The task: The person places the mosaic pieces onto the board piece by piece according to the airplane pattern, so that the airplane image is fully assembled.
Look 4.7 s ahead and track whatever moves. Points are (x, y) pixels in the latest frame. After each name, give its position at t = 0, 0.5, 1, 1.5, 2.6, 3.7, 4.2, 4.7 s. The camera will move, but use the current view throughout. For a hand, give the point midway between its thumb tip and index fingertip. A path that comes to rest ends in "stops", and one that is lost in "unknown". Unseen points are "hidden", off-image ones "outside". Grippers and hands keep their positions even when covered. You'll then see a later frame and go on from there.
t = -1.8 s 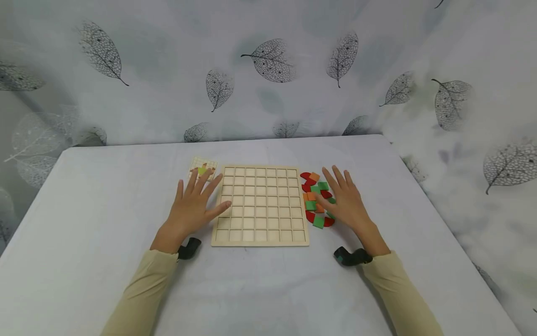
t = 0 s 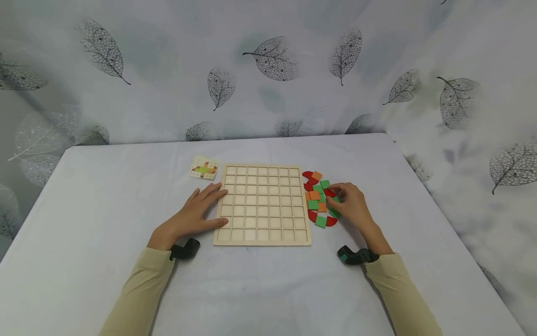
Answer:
red quarter-circle tile: (330, 193) (331, 190) (327, 187) (318, 187) (298, 190) stops
right hand: (330, 195) (333, 191) (328, 188) (318, 187) (299, 191) (297, 190) (298, 190) (305, 193)

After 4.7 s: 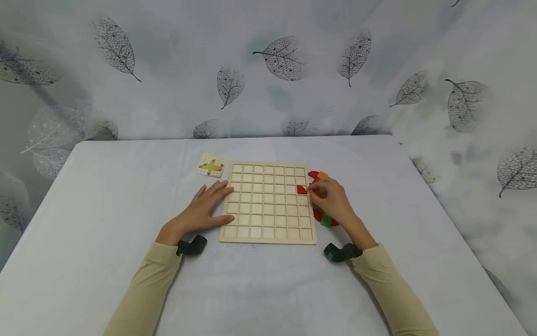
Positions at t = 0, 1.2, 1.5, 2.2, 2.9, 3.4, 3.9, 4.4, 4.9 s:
orange square tile: hidden (320, 194) (320, 194) (316, 196) (308, 199) (303, 201) stops
right hand: (312, 192) (319, 195) (319, 194) (315, 196) (308, 200) (306, 202) (306, 203) (307, 202) (314, 206)

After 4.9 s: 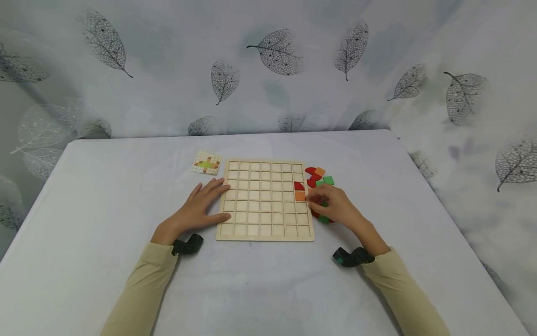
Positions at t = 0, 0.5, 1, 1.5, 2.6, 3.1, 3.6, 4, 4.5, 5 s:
red quarter-circle tile: (315, 213) (315, 212) (315, 212) (315, 211) (308, 210) (303, 209) stops
right hand: (311, 203) (315, 211) (317, 214) (319, 214) (309, 213) (304, 213) stops

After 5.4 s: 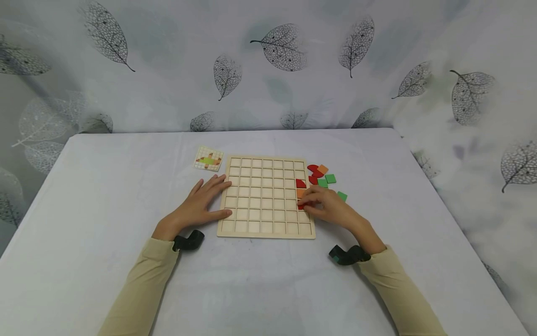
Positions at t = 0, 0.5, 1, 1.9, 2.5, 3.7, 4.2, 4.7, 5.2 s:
orange square tile: hidden hidden hidden (317, 199) (319, 200) (304, 197) (296, 196) (291, 195) (291, 193)
right hand: (303, 208) (309, 204) (314, 201) (318, 201) (319, 201) (303, 198) (296, 198) (291, 195) (291, 197)

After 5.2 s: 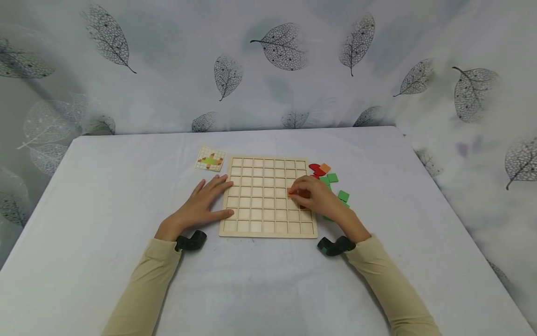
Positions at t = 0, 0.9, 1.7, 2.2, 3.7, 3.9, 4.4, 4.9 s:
orange square tile: hidden hidden hidden (316, 189) (311, 192) (308, 193) (303, 197) (297, 201)
right hand: (293, 196) (300, 194) (313, 188) (317, 190) (311, 193) (310, 194) (304, 198) (298, 204)

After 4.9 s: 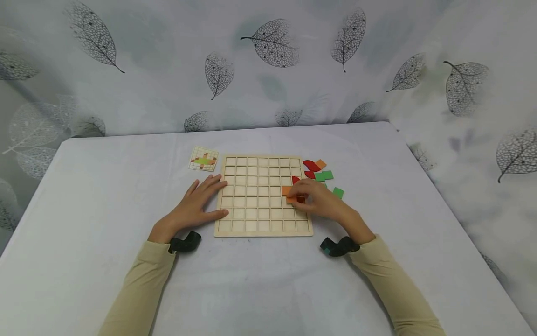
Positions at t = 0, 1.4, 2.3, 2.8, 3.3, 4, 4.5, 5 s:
green square tile: (322, 188) (322, 188) (322, 188) (323, 188) (322, 188) (315, 187) (306, 189) (298, 190)
right hand: (293, 202) (296, 200) (317, 192) (320, 191) (321, 191) (315, 188) (306, 191) (297, 192)

